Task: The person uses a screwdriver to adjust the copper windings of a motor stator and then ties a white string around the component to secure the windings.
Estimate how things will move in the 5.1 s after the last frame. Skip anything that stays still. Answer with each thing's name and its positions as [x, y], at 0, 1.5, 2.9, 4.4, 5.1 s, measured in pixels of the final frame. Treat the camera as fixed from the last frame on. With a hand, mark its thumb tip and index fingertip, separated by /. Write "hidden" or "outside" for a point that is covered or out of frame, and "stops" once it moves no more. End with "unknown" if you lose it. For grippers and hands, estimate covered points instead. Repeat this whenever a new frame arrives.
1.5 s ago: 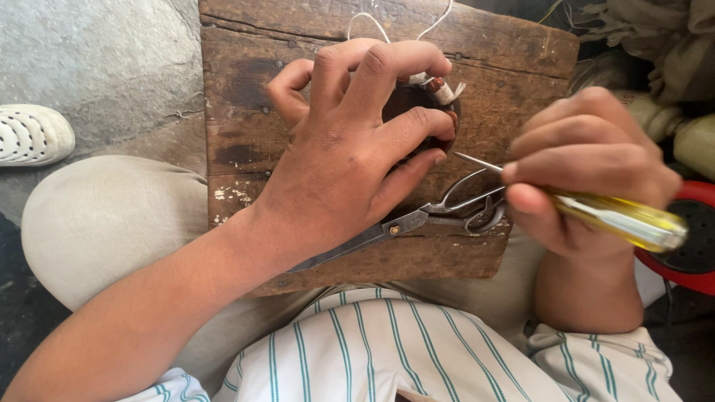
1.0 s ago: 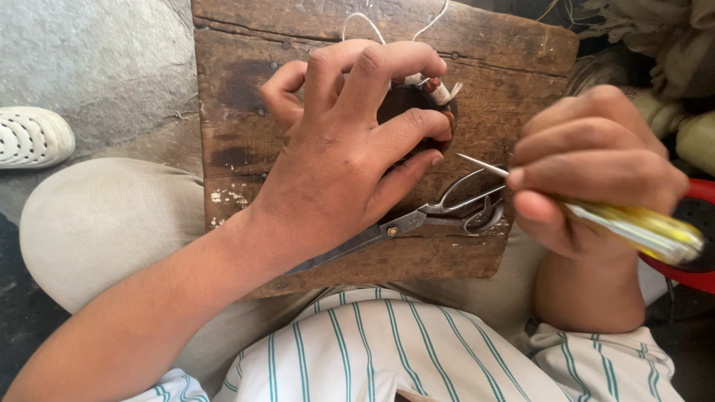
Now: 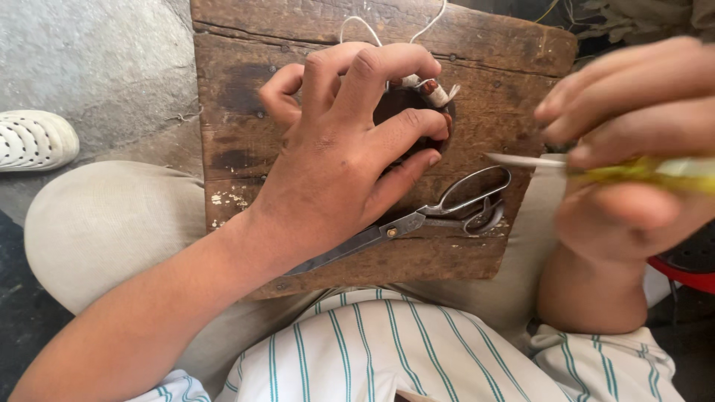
yellow-handled screwdriver: [609, 171] [528, 181] [575, 176] [538, 134] [522, 152]
left hand: [435, 159]/[434, 138] [430, 159]/[429, 137] [429, 203]/[437, 102] [414, 195]/[408, 73] [418, 190]/[440, 109]
right hand: [556, 177]/[543, 131] [516, 191]/[510, 167] [536, 165]/[519, 146] [476, 140]/[499, 118] [508, 161]/[505, 126]

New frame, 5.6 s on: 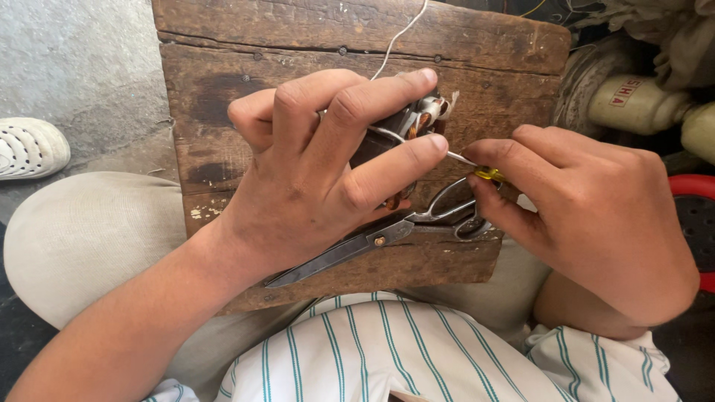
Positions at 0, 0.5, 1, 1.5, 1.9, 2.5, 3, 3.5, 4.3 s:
yellow-handled screwdriver: [489, 173] [488, 178] [484, 177] [485, 173] [501, 144] [455, 148] [487, 117] [489, 102] [508, 128]
motor stator with copper windings: [400, 145] [394, 143] [397, 140] [397, 132] [394, 131] [391, 123] [394, 125] [404, 138] [393, 146]
left hand: [397, 179]/[424, 148] [399, 186]/[423, 144] [401, 210]/[425, 134] [404, 212]/[396, 111] [400, 213]/[400, 105] [403, 208]/[384, 56] [387, 205]/[389, 62] [351, 143]/[337, 139] [360, 148]/[324, 135]
right hand: [479, 181]/[480, 148] [480, 183]/[483, 153] [482, 183]/[479, 150] [476, 181]/[479, 147] [484, 154]/[539, 113] [444, 153]/[479, 127] [467, 121]/[502, 77] [463, 102]/[498, 73] [502, 100]/[502, 73]

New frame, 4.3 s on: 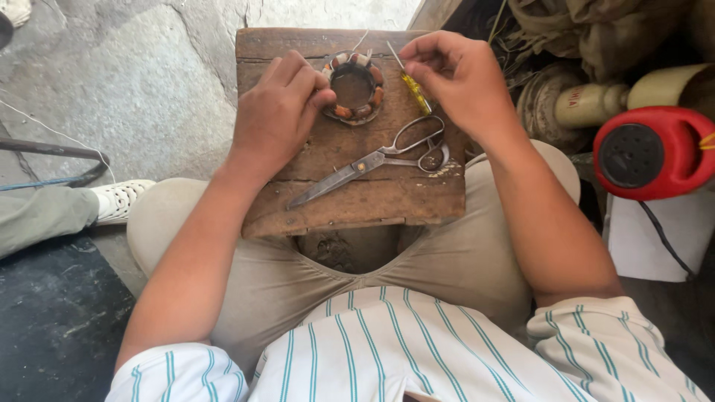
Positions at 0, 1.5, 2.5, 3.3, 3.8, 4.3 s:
white string: [360, 41] [360, 41] [337, 73] [310, 139] [313, 105] [431, 50]
left hand: [334, 91]/[317, 91] [322, 81]/[314, 78] [315, 66]/[317, 67] [335, 63]/[345, 55] [233, 79]/[236, 64] [324, 38]/[325, 56]
right hand: [410, 66]/[406, 53] [357, 136]/[349, 109] [349, 65]/[345, 69] [354, 145]/[350, 138] [367, 110]/[365, 107] [465, 56]/[441, 74]

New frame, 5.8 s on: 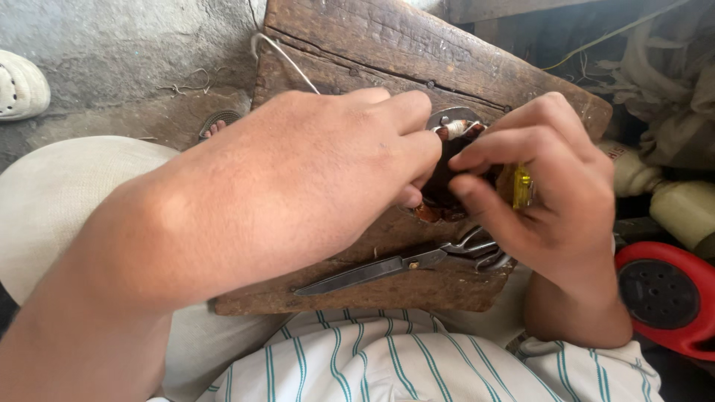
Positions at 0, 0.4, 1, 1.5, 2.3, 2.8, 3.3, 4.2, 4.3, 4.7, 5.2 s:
white string: [293, 65] [398, 173] [472, 179] [374, 87] [452, 149] [455, 146] [449, 143] [289, 45] [293, 47] [467, 191] [517, 129]
left hand: [424, 195]/[412, 168] [433, 203]/[429, 142] [508, 97]/[417, 199] [351, 83]/[331, 95] [405, 131]/[397, 145] [414, 105]/[398, 106] [426, 156]/[401, 146] [479, 178]/[406, 152] [470, 208]/[405, 167] [466, 184]/[444, 158] [535, 72]/[544, 51]
right hand: [449, 179]/[474, 160] [425, 191]/[454, 170] [439, 250]/[458, 181] [494, 167]/[510, 161] [449, 154]/[470, 147] [458, 152]/[475, 140] [448, 152]/[470, 140] [414, 195]/[450, 157] [414, 201]/[438, 159] [509, 195]/[512, 180] [555, 171]/[531, 168]

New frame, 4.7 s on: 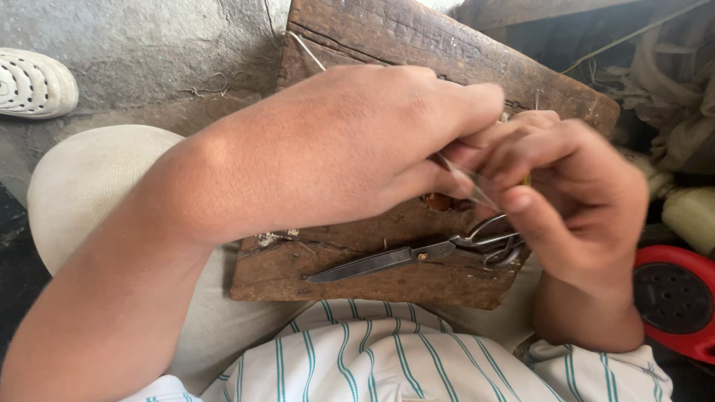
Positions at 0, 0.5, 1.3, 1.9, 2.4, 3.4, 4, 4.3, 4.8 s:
motor stator with copper windings: [458, 165] [458, 165] [458, 165] [460, 154] [463, 153] [487, 164] [486, 173] [476, 161] [459, 167]
white string: [469, 184] [516, 125] [410, 55] outside outside [369, 12] [450, 149] [451, 141] [353, 35]
left hand: [467, 178]/[446, 153] [527, 65]/[538, 47] outside/[357, 36] [423, 106]/[416, 114] [447, 98]/[433, 74] [443, 145]/[437, 131] [446, 133]/[445, 117] [422, 202]/[505, 124] [439, 219]/[558, 102]
right hand: [510, 189]/[513, 174] [556, 167]/[533, 165] [664, 157]/[638, 125] [395, 204]/[509, 72] [400, 203]/[513, 71] [422, 231]/[542, 81] [455, 188]/[506, 140] [459, 162]/[482, 161] [436, 170]/[454, 161]

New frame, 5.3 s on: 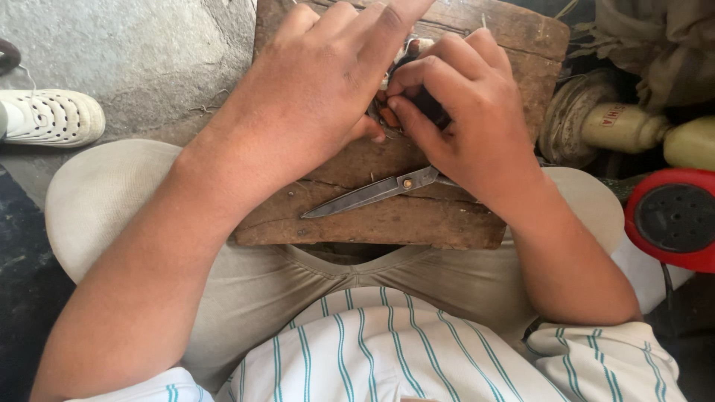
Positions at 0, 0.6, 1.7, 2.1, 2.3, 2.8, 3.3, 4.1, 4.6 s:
motor stator with copper windings: [407, 89] [412, 94] [424, 98] stops
white string: outside outside [387, 114] [389, 107] [391, 105] [388, 93] [389, 83] [431, 106] outside
left hand: [390, 117]/outside [388, 139]/outside [385, 127]/[381, 88] [381, 109]/[363, 88] [381, 107]/[361, 89] [388, 127]/[390, 74] [427, 95]/[416, 75] [427, 123]/[409, 105] outside
right hand: [400, 105]/[403, 95] [397, 119]/[406, 107] [415, 111]/[424, 92] [400, 133]/[412, 107] [397, 120]/[410, 104] [403, 118]/[416, 105] [407, 117]/[423, 85] [436, 114]/[444, 69] [579, 61]/[514, 88]

